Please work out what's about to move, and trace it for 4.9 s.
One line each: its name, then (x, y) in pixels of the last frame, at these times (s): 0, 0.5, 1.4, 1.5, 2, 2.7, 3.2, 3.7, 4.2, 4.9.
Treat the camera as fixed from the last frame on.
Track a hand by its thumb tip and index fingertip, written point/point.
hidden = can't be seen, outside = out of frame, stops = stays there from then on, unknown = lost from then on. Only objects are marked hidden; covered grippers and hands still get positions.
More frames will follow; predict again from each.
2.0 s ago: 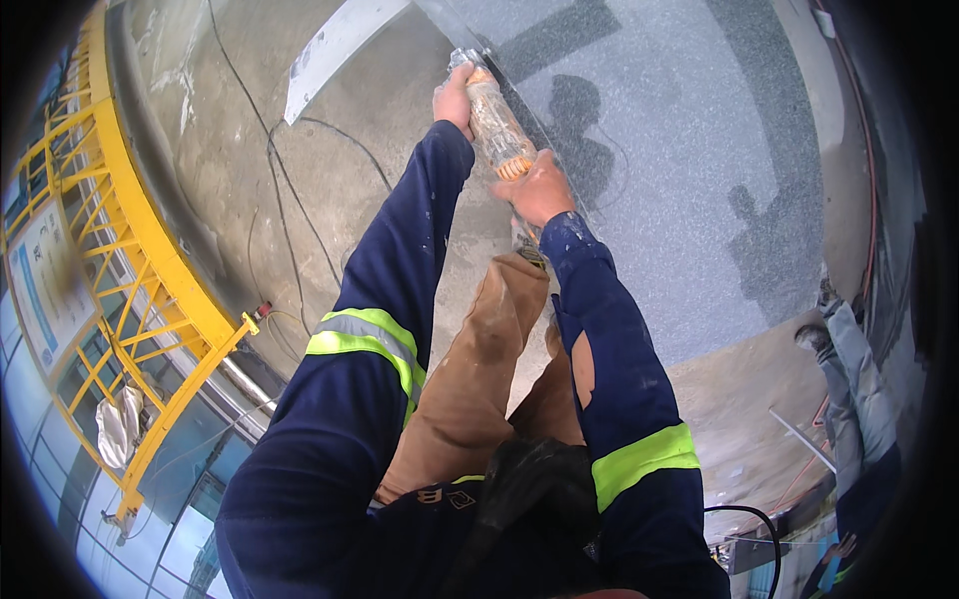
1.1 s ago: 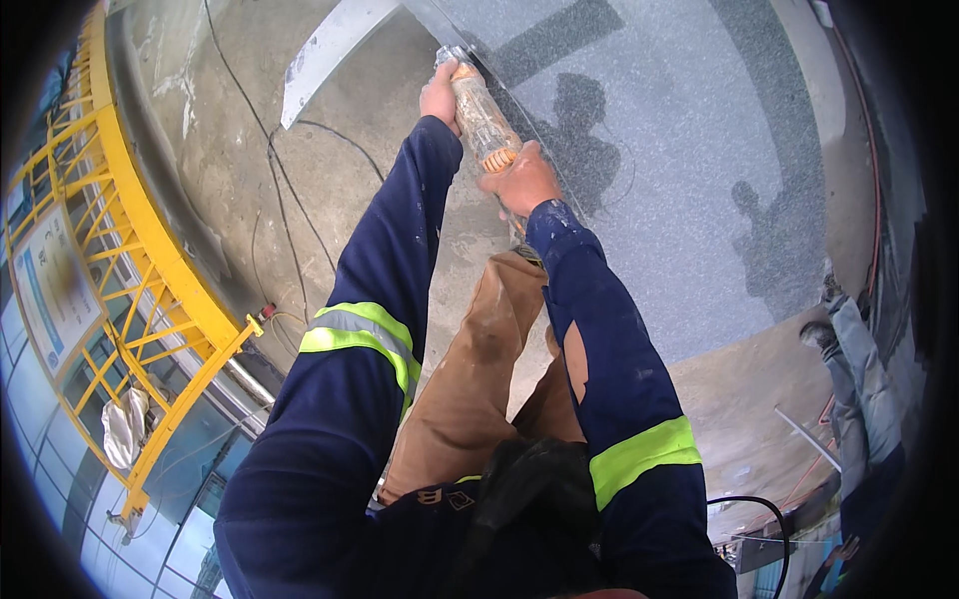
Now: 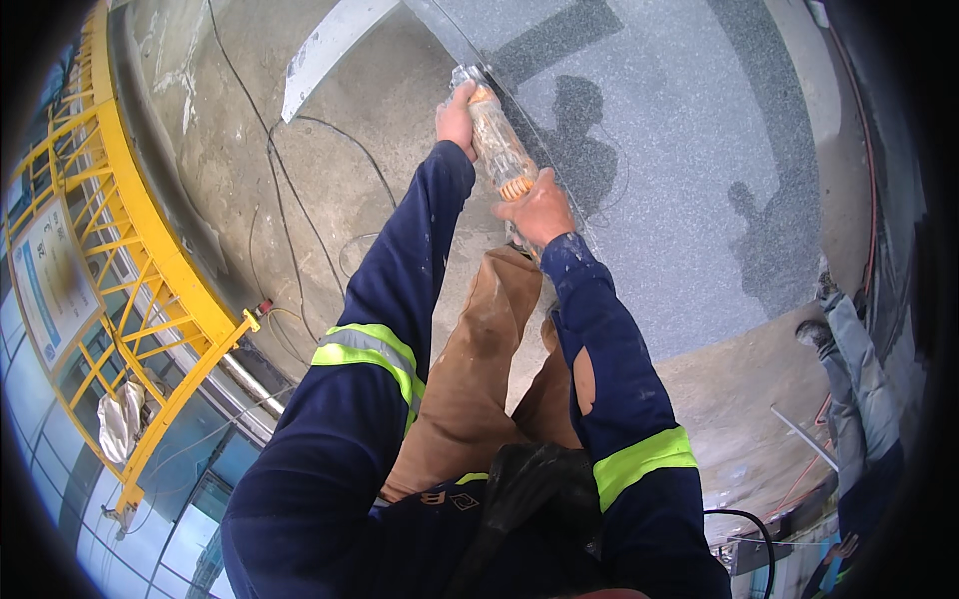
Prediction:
dusty orange angle grinder: (499, 144) (494, 131) (501, 154) (501, 152) (490, 123) (505, 150) (500, 143) (495, 132) (506, 154) (503, 150)
right hand: (497, 207)/(534, 187) (492, 197)/(529, 173) (497, 219)/(535, 197) (498, 219)/(536, 196) (489, 185)/(526, 164) (504, 216)/(541, 194) (500, 208)/(535, 185) (493, 194)/(530, 172) (502, 219)/(542, 197) (500, 216)/(539, 192)

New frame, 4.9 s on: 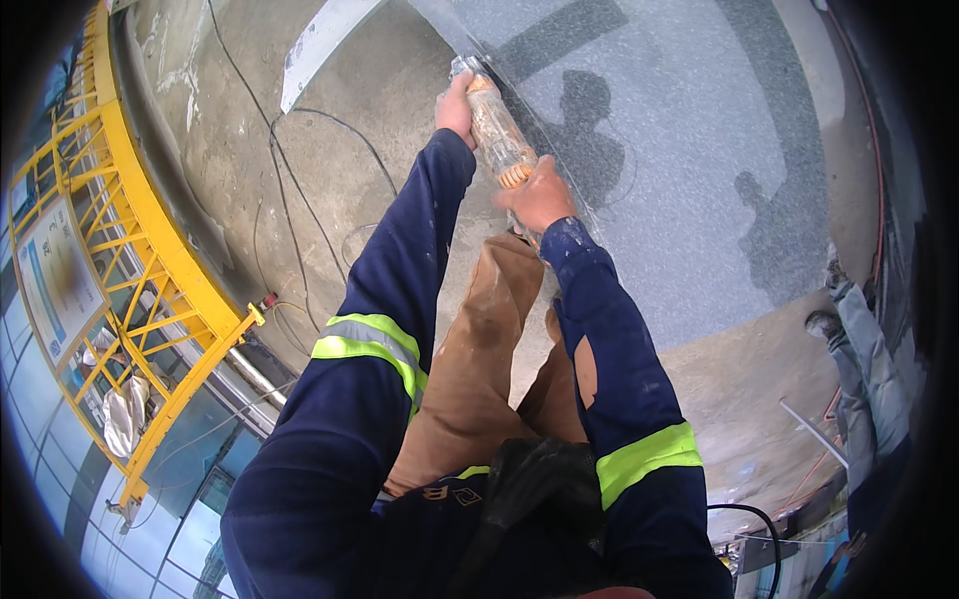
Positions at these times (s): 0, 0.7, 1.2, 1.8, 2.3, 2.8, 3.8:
dusty orange angle grinder: (499, 132) (496, 123) (506, 141) (505, 142) (488, 114) (505, 140) (514, 158)
left hand: (464, 72)/(483, 80) (461, 67)/(479, 75) (473, 80)/(490, 92) (470, 81)/(487, 90) (456, 57)/(473, 67) (471, 80)/(488, 89) (479, 94)/(497, 102)
right hand: (496, 196)/(537, 173) (493, 187)/(535, 162) (504, 205)/(544, 182) (504, 206)/(541, 184) (485, 178)/(527, 154) (502, 204)/(542, 182) (511, 222)/(547, 199)

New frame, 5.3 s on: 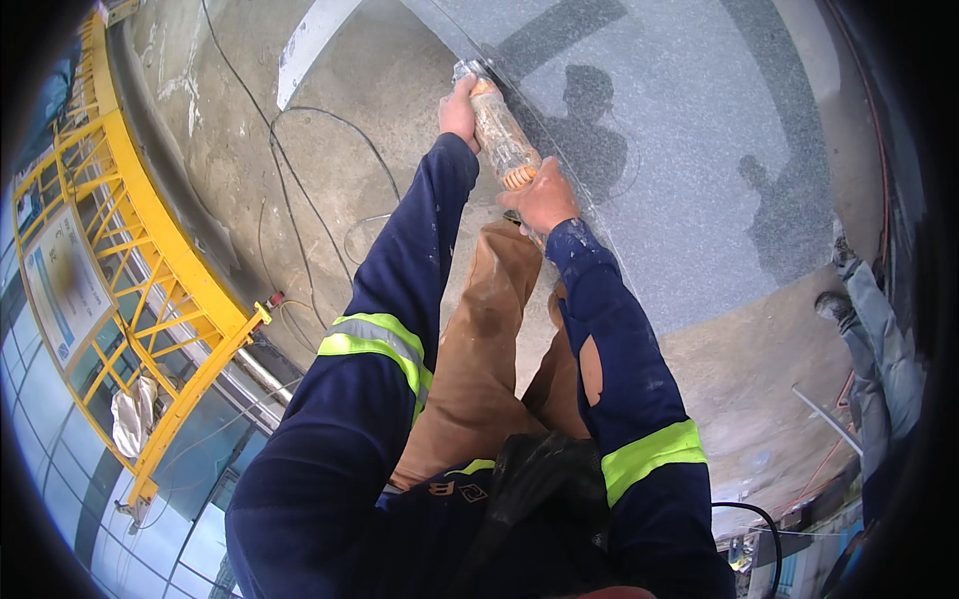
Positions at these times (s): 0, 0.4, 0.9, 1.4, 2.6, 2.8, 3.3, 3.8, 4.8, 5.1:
dusty orange angle grinder: (502, 133) (505, 139) (498, 127) (488, 112) (509, 142) (508, 145) (501, 133) (490, 116) (506, 138) (494, 122)
left hand: (467, 76)/(486, 83) (471, 79)/(483, 89) (461, 70)/(481, 78) (451, 57)/(470, 63) (469, 83)/(488, 90) (470, 86)/(489, 93) (465, 74)/(485, 83) (455, 60)/(473, 67) (469, 80)/(488, 87) (460, 65)/(478, 74)
right hand: (502, 197)/(540, 176) (506, 202)/(544, 180) (500, 192)/(539, 167) (486, 171)/(529, 146) (508, 205)/(546, 182) (509, 208)/(548, 185) (503, 198)/(540, 173) (489, 177)/(531, 152) (508, 204)/(544, 180) (496, 186)/(533, 159)

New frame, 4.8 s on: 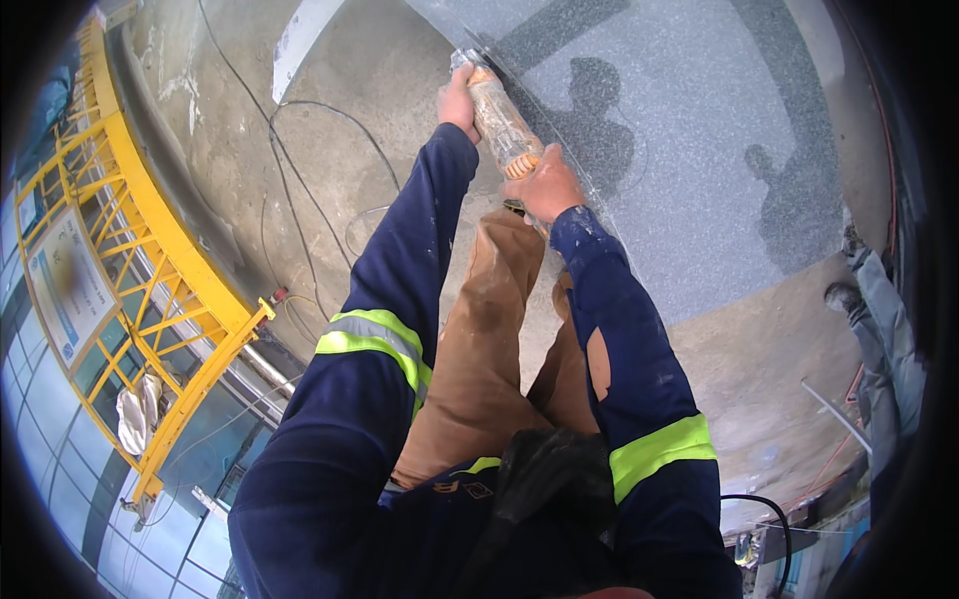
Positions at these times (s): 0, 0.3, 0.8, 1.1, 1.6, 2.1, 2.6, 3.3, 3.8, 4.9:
dusty orange angle grinder: (502, 123) (490, 106) (502, 123) (508, 131) (510, 133) (492, 107) (505, 127) (517, 144) (495, 111) (519, 146)
left hand: (464, 66)/(484, 73) (453, 51)/(473, 60) (463, 65)/(484, 72) (470, 71)/(486, 81) (471, 74)/(491, 81) (454, 53)/(475, 61) (467, 68)/(485, 76) (475, 83)/(489, 91) (457, 55)/(479, 64) (480, 86)/(489, 94)
right hand: (505, 189)/(543, 164) (492, 171)/(531, 143) (504, 187)/(543, 162) (508, 197)/(546, 173) (513, 199)/(551, 176) (493, 171)/(535, 142) (505, 190)/(545, 165) (516, 209)/(553, 185) (500, 175)/(539, 150) (522, 211)/(558, 188)

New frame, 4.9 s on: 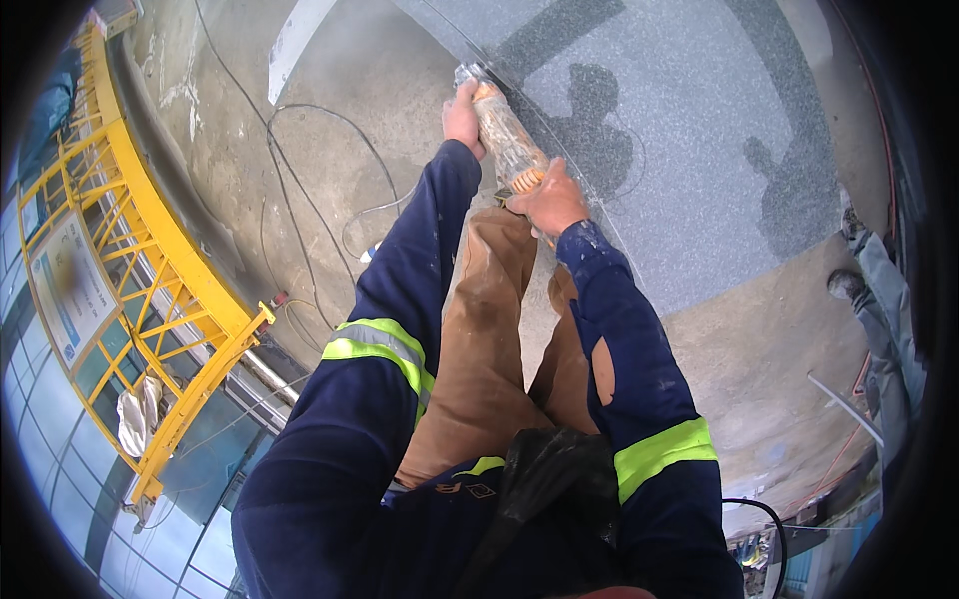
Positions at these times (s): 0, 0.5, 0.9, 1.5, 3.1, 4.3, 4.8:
dusty orange angle grinder: (508, 138) (503, 132) (486, 109) (500, 127) (493, 121) (513, 144) (519, 151)
left hand: (468, 81)/(478, 90) (462, 75)/(484, 82) (447, 56)/(470, 63) (461, 70)/(481, 76) (452, 67)/(472, 74) (468, 88)/(486, 94) (474, 94)/(490, 99)
right hand: (512, 201)/(548, 178) (508, 195)/(544, 170) (492, 172)/(531, 142) (503, 189)/(544, 164) (498, 187)/(534, 158) (518, 207)/(554, 184) (520, 216)/(555, 191)

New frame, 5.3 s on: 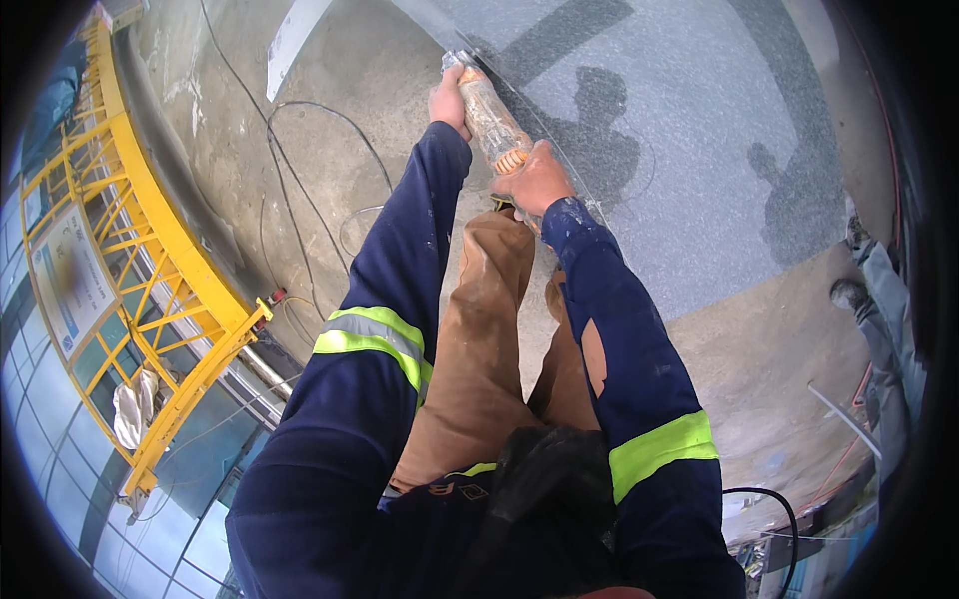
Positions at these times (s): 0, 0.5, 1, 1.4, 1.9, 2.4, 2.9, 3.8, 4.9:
dusty orange angle grinder: (491, 120) (507, 139) (517, 151) (520, 156) (515, 149) (504, 132) (513, 146) (517, 143) (521, 155)
left hand: (453, 65)/(473, 73) (464, 83)/(482, 89) (474, 93)/(491, 99) (481, 97)/(483, 105) (473, 92)/(492, 98) (461, 75)/(480, 82) (472, 90)/(490, 97) (479, 86)/(480, 95) (484, 95)/(480, 102)
right hand: (494, 185)/(533, 157) (509, 205)/(544, 182) (517, 218)/(555, 192) (521, 223)/(557, 200) (517, 217)/(552, 191) (506, 195)/(543, 169) (516, 212)/(550, 189) (515, 209)/(552, 184) (521, 226)/(558, 198)

